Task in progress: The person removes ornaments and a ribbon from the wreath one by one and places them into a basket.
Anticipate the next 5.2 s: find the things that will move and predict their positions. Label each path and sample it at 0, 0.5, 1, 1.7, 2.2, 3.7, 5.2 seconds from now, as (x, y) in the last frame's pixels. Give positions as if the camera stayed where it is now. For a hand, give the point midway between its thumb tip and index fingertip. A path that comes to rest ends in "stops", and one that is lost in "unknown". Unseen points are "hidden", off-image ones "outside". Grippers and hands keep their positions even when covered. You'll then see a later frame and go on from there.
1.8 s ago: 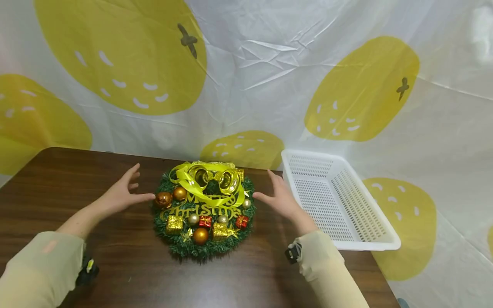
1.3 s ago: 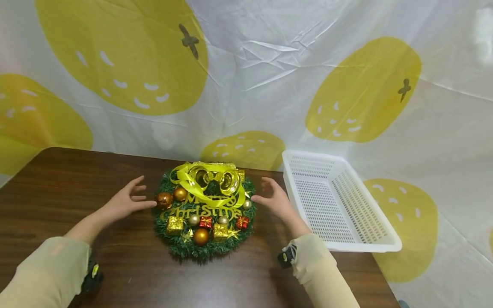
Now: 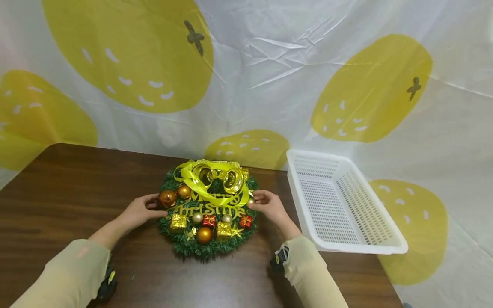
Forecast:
small gold ball ornament: (251, 202) (250, 201) (253, 198) (259, 190) (266, 184) (310, 171) hidden
right hand: (253, 196) (252, 199) (255, 194) (262, 186) (268, 180) (311, 168) (311, 171)

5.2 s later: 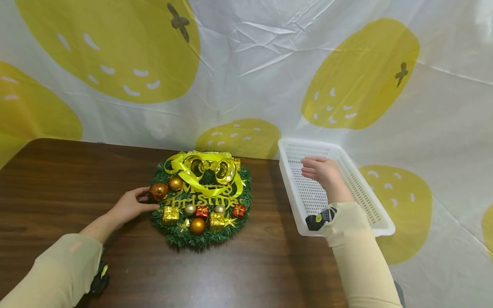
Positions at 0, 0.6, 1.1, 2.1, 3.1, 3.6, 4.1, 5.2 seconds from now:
small gold ball ornament: (220, 210) (220, 210) (220, 210) (220, 210) (219, 209) (220, 207) (223, 201) (251, 179)
right hand: (303, 160) (279, 163) (261, 175) (235, 192) (221, 204) (222, 200) (228, 193) (255, 172)

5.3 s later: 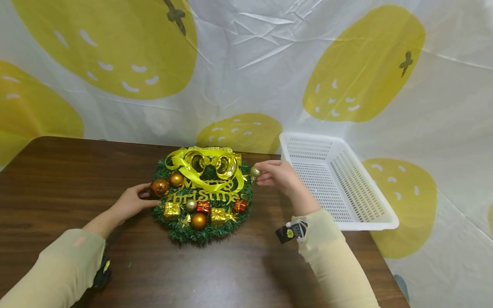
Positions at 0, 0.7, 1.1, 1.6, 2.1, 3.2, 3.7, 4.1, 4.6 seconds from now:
small gold ball ornament: (255, 172) (278, 160) (294, 154) (308, 154) (320, 157) (321, 173) (324, 197) stops
right hand: (258, 166) (282, 155) (296, 150) (310, 149) (320, 153) (323, 169) (319, 160) (293, 150) (259, 158)

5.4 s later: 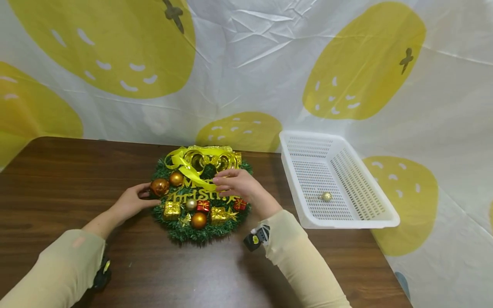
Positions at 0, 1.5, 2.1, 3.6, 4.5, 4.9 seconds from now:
small gold ball ornament: (191, 204) (190, 204) (194, 195) (237, 172) (273, 162) (289, 157)
right hand: (220, 177) (193, 201) (198, 192) (242, 167) (276, 160) (291, 155)

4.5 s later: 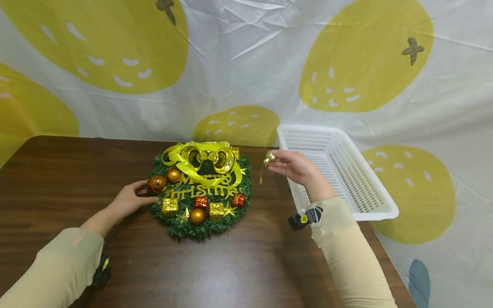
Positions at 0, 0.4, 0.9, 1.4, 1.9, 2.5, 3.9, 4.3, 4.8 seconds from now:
small gold ball ornament: (270, 157) (287, 151) (309, 143) (323, 151) (325, 159) (322, 201) stops
right hand: (274, 154) (289, 149) (313, 143) (323, 150) (326, 159) (318, 152) (225, 177) (208, 190) (202, 201)

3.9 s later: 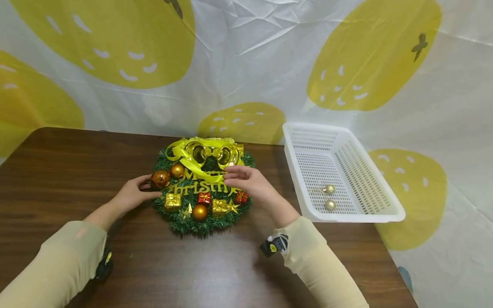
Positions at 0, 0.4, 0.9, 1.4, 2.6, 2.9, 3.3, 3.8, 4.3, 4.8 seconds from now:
matte orange ball ornament: (200, 212) (200, 212) (200, 212) (199, 211) (202, 200) (207, 193) (218, 184) (232, 173) (248, 163) (270, 149)
right hand: (229, 174) (212, 187) (206, 199) (204, 206) (207, 198) (212, 191) (221, 182) (235, 171) (250, 161) (271, 148)

